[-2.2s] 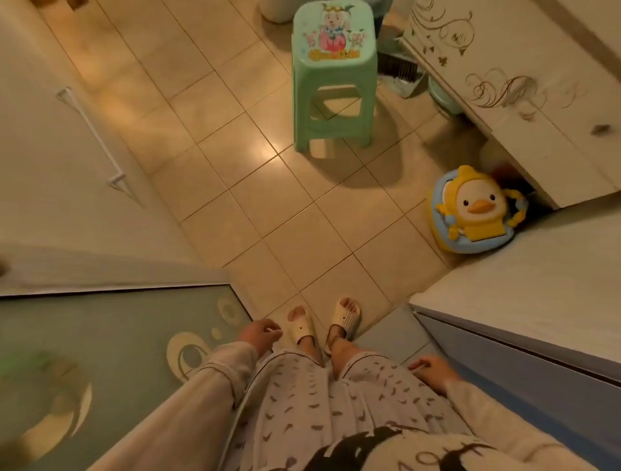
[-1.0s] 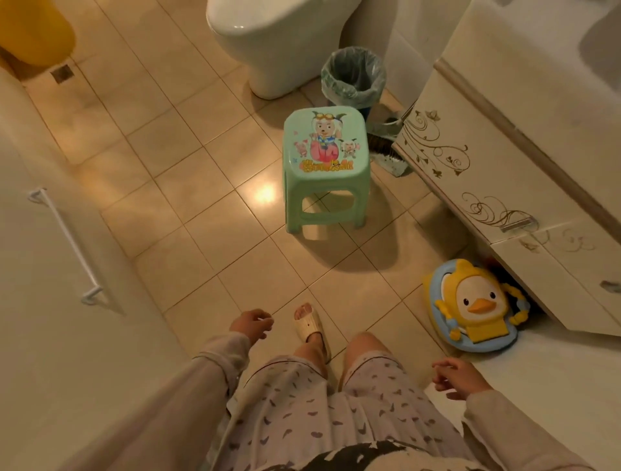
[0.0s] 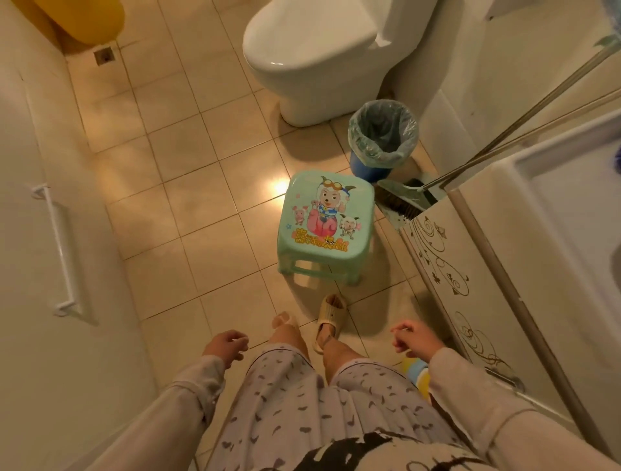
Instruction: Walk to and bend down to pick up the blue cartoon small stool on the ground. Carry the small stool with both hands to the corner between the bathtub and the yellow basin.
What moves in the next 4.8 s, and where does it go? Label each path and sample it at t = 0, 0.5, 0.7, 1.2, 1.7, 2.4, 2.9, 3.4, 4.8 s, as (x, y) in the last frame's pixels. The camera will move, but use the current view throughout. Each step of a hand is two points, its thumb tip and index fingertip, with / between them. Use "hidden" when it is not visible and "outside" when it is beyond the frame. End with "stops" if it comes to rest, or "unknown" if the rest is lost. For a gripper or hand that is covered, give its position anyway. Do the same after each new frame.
blue-green cartoon plastic stool: (326, 220) (326, 220) (326, 220) (329, 219) (319, 227) (268, 238) (200, 220) (148, 186) (97, 20)
left hand: (245, 338)/(249, 341) (273, 285)/(273, 288) (274, 260)/(272, 261) (286, 201)/(285, 213) (281, 206)/(278, 222) (203, 241)/(214, 259) (125, 241)/(139, 252) (65, 196)/(83, 212) outside/(30, 13)
right hand: (396, 333)/(389, 332) (396, 322)/(391, 323) (382, 288)/(377, 289) (371, 207)/(363, 217) (356, 208)/(352, 218) (296, 191)/(305, 191) (223, 175)/(233, 165) (148, 129)/(166, 132) outside

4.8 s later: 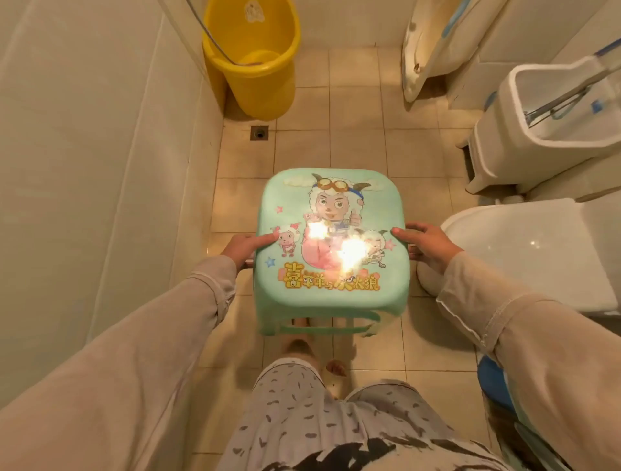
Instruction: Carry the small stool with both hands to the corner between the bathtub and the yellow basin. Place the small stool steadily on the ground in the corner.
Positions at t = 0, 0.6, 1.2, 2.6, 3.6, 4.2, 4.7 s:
blue-green cartoon plastic stool: (332, 248) (329, 142) (370, 61) outside outside outside outside
left hand: (279, 236)/(275, 243) (285, 123)/(279, 138) (330, 39)/(321, 60) outside outside outside outside
right hand: (389, 230)/(397, 226) (380, 136)/(387, 141) (417, 45)/(417, 57) outside outside outside outside

